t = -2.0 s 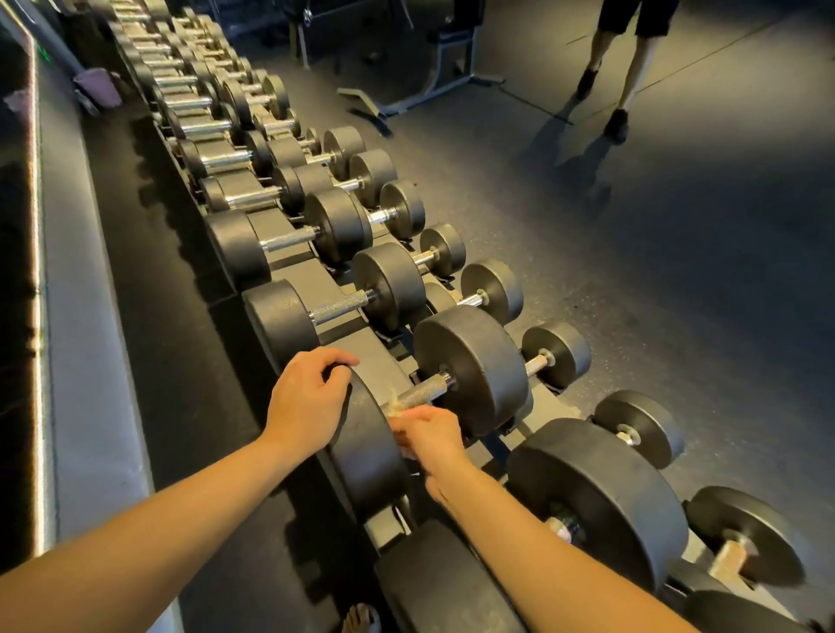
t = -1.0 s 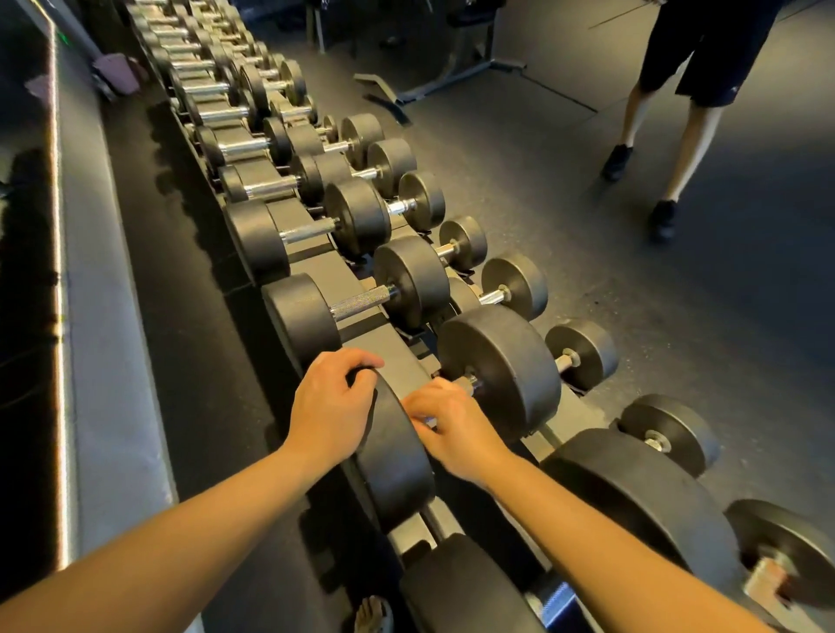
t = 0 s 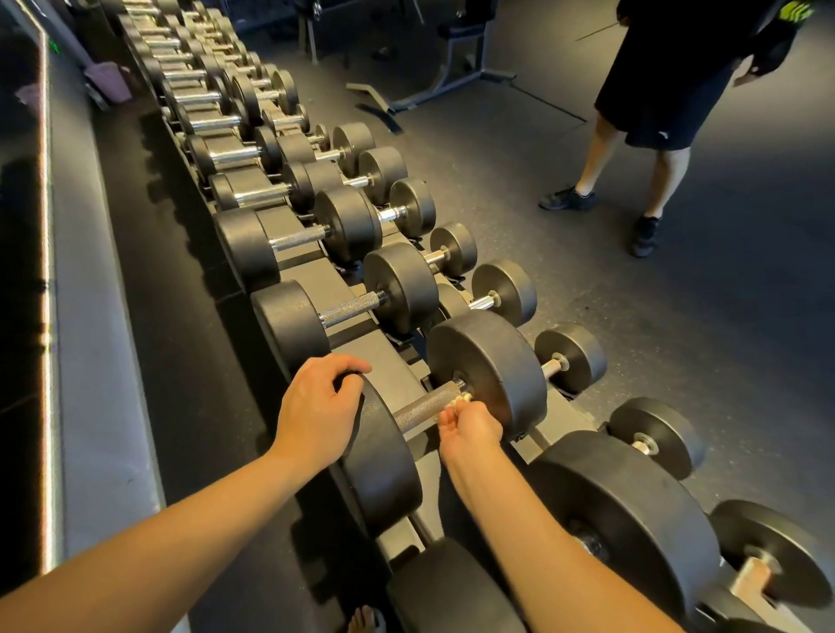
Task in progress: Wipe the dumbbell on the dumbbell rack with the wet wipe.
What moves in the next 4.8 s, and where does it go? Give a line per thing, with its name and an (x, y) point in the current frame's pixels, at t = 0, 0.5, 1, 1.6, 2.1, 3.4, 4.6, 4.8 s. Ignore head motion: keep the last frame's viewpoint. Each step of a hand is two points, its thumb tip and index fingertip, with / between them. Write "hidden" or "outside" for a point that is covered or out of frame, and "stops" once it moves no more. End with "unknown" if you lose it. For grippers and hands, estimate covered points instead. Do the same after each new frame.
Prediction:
crumpled off-white wet wipe: (459, 401) (464, 389) (451, 375) hidden hidden (451, 414) (311, 292) (342, 299)
left hand: (349, 368)/(370, 360) (349, 368)/(369, 361) (350, 370)/(368, 360) (353, 371)/(371, 361) (352, 369)/(369, 360) (350, 368)/(371, 360) (308, 289)/(313, 293) (297, 274)/(308, 283)
right hand: (458, 406)/(454, 402) (455, 404)/(449, 401) (425, 417)/(436, 377) (428, 414)/(422, 392) (439, 395)/(432, 370) (448, 417)/(430, 422) (304, 300)/(305, 283) (345, 296)/(343, 295)

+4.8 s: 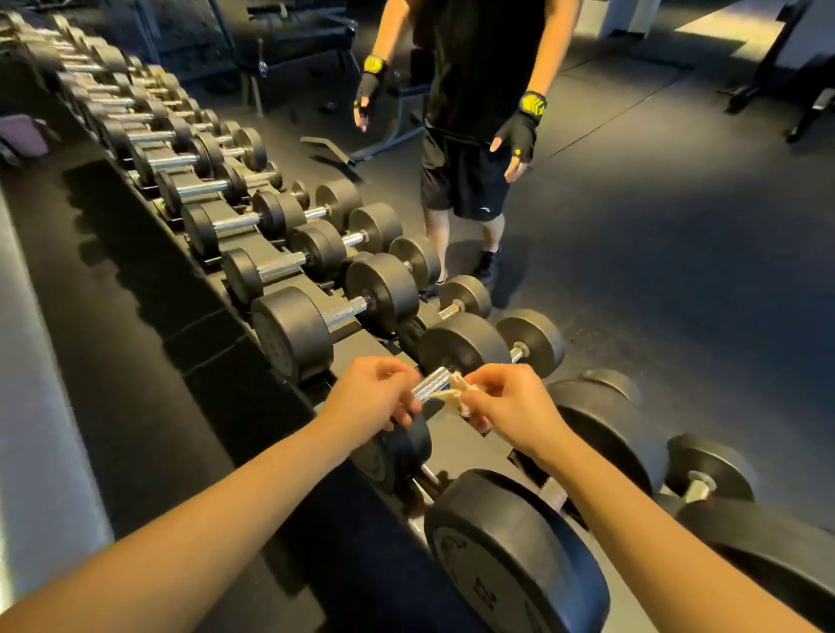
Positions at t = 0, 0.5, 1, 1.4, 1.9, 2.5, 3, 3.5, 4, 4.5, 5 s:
crumpled off-white wet wipe: (457, 392) hidden hidden hidden (417, 413) hidden hidden hidden (414, 381) (426, 407) (420, 413)
left hand: (413, 372)/(422, 379) (431, 421)/(379, 351) stops
right hand: (461, 389)/(456, 387) (401, 411)/(399, 409) (395, 397)/(401, 400) (407, 402)/(402, 410) (413, 416)/(424, 420) (391, 393)/(400, 399) (384, 405)/(386, 412) (401, 395)/(407, 394) (417, 384)/(413, 378) (425, 413)/(421, 405) (422, 413)/(412, 396)

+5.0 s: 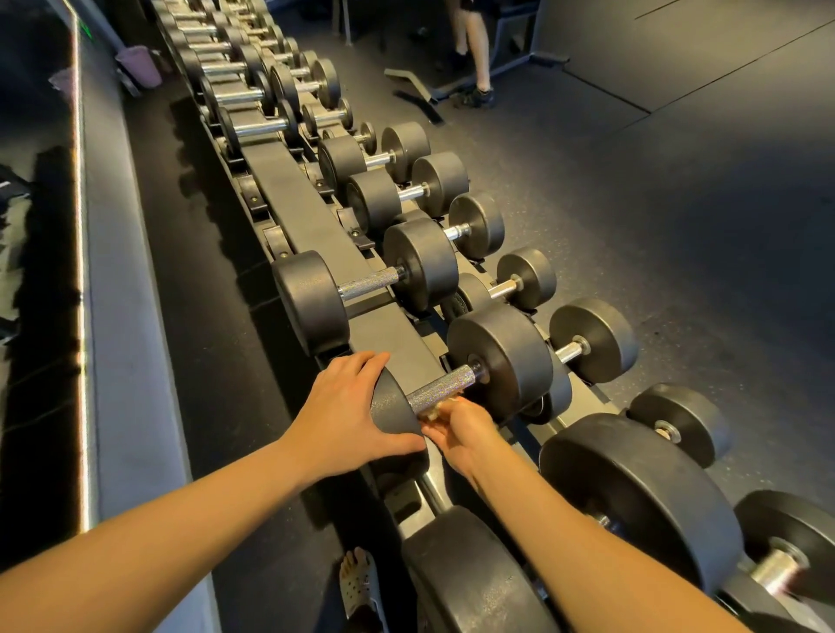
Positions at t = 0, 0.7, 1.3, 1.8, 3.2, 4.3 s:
crumpled off-white wet wipe: (432, 415) (426, 410) (420, 405) hidden (466, 394) (470, 379)
left hand: (428, 439)/(389, 349) (427, 439)/(391, 348) (427, 437)/(389, 347) (427, 435)/(391, 347) (428, 390)/(416, 392) (474, 366)/(468, 367)
right hand: (434, 415)/(425, 394) (425, 424)/(421, 404) (422, 407)/(419, 402) (412, 382)/(408, 382) (478, 376)/(477, 381) (497, 368)/(493, 356)

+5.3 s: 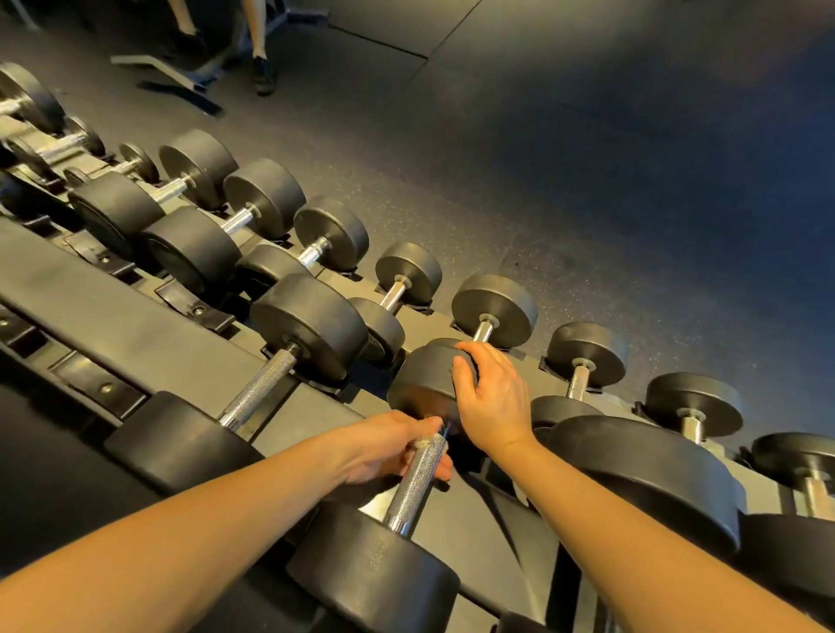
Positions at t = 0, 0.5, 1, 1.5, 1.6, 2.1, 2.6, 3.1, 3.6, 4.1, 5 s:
crumpled off-white wet wipe: (424, 441) (421, 440) (438, 436) (425, 428) (428, 427) (428, 438) (409, 459) (348, 449) (273, 403) hidden hidden
left hand: (441, 422)/(446, 447) (446, 420)/(439, 434) (430, 424)/(423, 452) (427, 425)/(451, 456) (424, 420)/(437, 447) (440, 421)/(444, 437) (412, 454)/(391, 479) (353, 438)/(331, 468) (145, 402)/(149, 395) (149, 401)/(154, 385) (147, 401)/(154, 385)
right hand: (460, 355)/(454, 351) (459, 356)/(454, 349) (461, 355)/(454, 351) (460, 356)/(456, 353) (461, 356)/(456, 353) (461, 356)/(457, 354) (462, 355)/(457, 354) (362, 411)/(360, 391) (275, 397)/(276, 381) (223, 426)/(242, 425) (227, 410)/(233, 414)

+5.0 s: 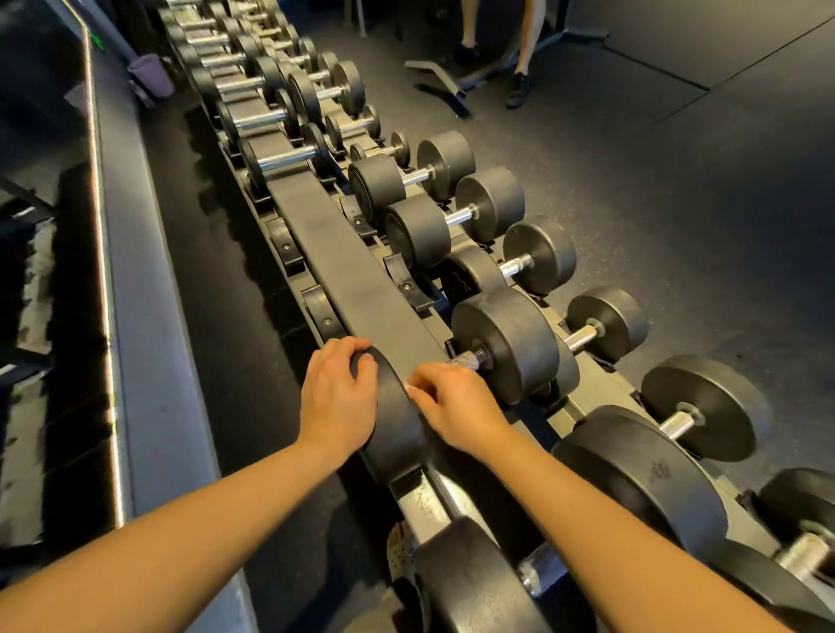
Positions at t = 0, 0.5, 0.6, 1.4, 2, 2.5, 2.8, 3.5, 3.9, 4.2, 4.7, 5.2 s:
crumpled off-white wet wipe: hidden (431, 374) (435, 359) (445, 376) (453, 389) (442, 396) (422, 408) (458, 359) (431, 363) (466, 362) stops
left hand: (364, 350)/(370, 339) (364, 351)/(370, 340) (364, 351)/(369, 340) (365, 350)/(370, 339) (364, 352)/(370, 340) (364, 352)/(371, 339) (364, 351)/(371, 338) (365, 353)/(370, 338) (366, 352)/(371, 340) (375, 351)/(377, 344) (475, 358)/(460, 354) (485, 353)/(477, 359)
right hand: (411, 385)/(413, 390) (426, 376)/(430, 386) (439, 355)/(442, 364) (408, 371)/(412, 378) (428, 407)/(431, 396) (441, 396)/(435, 381) (418, 419)/(408, 415) (456, 361)/(469, 343) (440, 382)/(438, 365) (475, 373)/(477, 368) (499, 363)/(494, 344) (521, 303)/(525, 295)

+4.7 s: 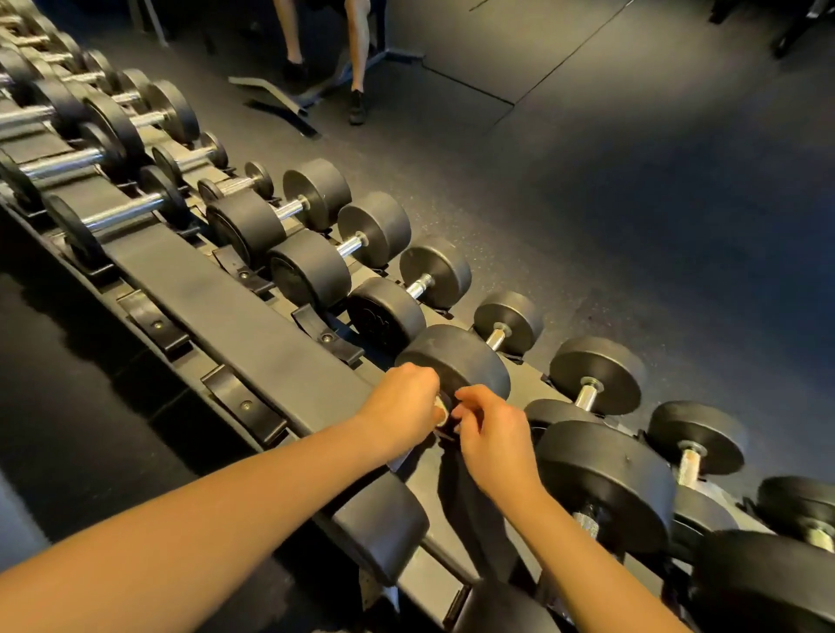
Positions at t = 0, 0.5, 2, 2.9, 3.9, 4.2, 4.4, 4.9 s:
crumpled off-white wet wipe: (440, 412) (429, 404) (437, 404) (422, 410) (443, 407) (432, 394) stops
left hand: (438, 406)/(424, 408) (443, 396)/(433, 402) (439, 398)/(437, 400) (414, 402)/(420, 400) (438, 417)/(445, 415) (434, 400)/(422, 385) (422, 387)/(416, 399) (429, 395)/(429, 402)
right hand: (467, 407)/(455, 389) (466, 340)/(464, 329) (467, 339)/(465, 333) (468, 341)/(466, 334) (495, 367)/(500, 356) (432, 404)/(428, 423) (441, 387)/(442, 408) (439, 392)/(424, 411)

